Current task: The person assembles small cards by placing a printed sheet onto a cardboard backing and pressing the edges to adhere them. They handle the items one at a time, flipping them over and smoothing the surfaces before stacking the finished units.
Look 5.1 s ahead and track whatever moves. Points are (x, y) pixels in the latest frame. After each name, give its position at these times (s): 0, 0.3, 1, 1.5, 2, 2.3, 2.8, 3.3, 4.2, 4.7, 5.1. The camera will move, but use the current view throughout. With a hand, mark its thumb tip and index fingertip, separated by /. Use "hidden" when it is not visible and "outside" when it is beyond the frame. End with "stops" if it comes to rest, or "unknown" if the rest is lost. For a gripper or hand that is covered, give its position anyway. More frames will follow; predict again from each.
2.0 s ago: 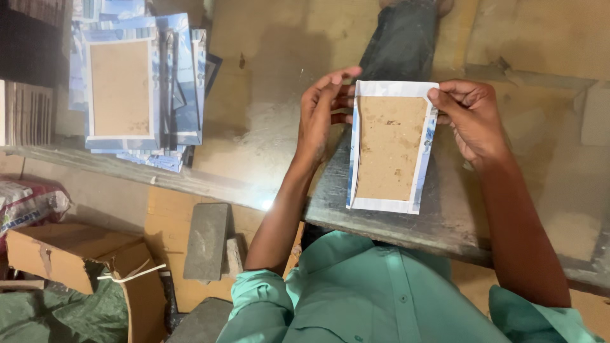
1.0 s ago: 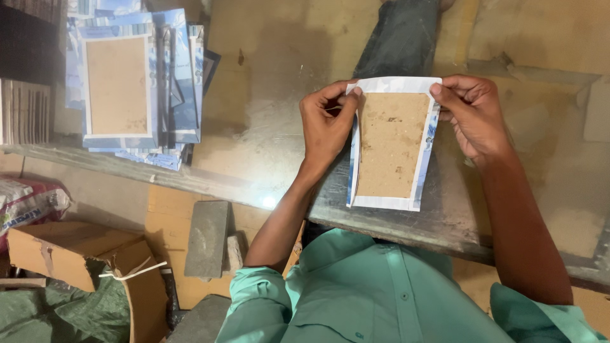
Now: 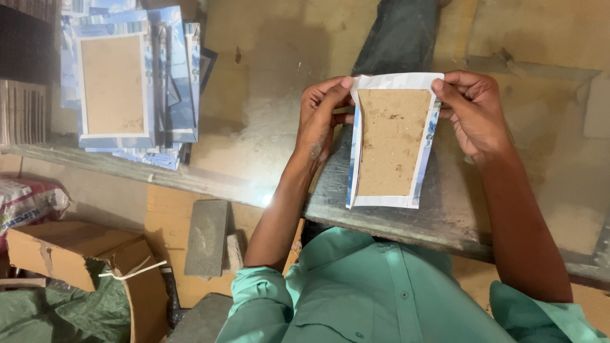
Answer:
cardboard card wrapped in blue printed paper: (392, 142) (393, 143) (393, 145) (392, 144) (385, 152) (386, 159) (392, 152) (379, 154) (380, 153) (377, 154) (369, 154)
left hand: (347, 81)/(361, 85) (350, 79)/(363, 85) (362, 90)/(365, 86) (358, 97)/(366, 80) (356, 101)/(366, 91) (375, 143)/(384, 106) (381, 38)/(391, 27) (413, 56)/(434, 21) (388, 74)/(392, 28) (315, 98)/(331, 37) (315, 106)/(331, 57)
right hand: (435, 83)/(430, 85) (436, 82)/(432, 84) (432, 85)/(429, 86) (431, 85)/(429, 86) (414, 113)/(416, 96) (413, 113)/(413, 103) (399, 150)/(395, 113) (382, 154)/(440, 86) (368, 160)/(414, 91) (368, 191)/(384, 107) (363, 188)/(391, 102)

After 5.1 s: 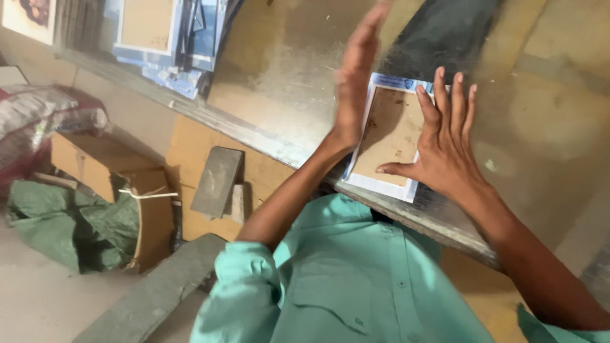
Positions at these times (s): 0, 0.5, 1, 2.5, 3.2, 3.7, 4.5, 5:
cardboard card wrapped in blue printed paper: (390, 137) (384, 133) (382, 126) (457, 120) (436, 126) (435, 130) (417, 140) (413, 140)
left hand: (341, 75)/(370, 26) (318, 115)/(350, 55) (328, 96)/(349, 57) (405, 76)/(423, 96) (414, 63)/(419, 87) (414, 65)/(418, 86) (412, 125)/(438, 72) (411, 113)/(421, 102)
right hand: (378, 173)/(425, 86) (377, 171)/(423, 84) (379, 175)/(418, 84) (526, 74)/(495, 95) (508, 75)/(489, 94) (491, 81)/(483, 93) (461, 115)/(463, 108) (421, 153)/(436, 95)

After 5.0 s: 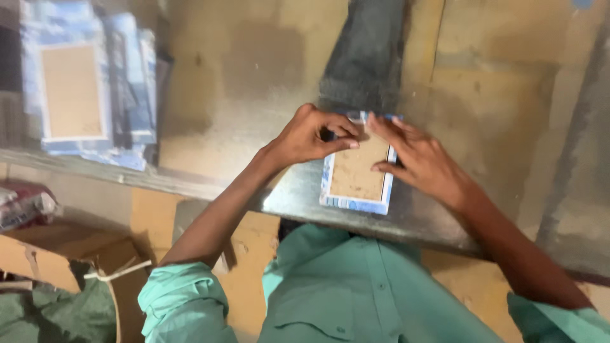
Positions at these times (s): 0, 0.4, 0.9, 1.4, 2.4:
cardboard card wrapped in blue printed paper: (360, 163) (363, 169) (346, 168) (347, 182) (22, 157)
left hand: (353, 135)/(360, 123) (411, 90)/(436, 61) (461, 114)/(487, 88) (404, 119)/(419, 86) (85, 223)/(40, 203)
right hand: (372, 169)/(371, 116) (375, 168)/(386, 129) (368, 159)/(425, 105) (354, 220)/(381, 147) (411, 159)/(447, 129)

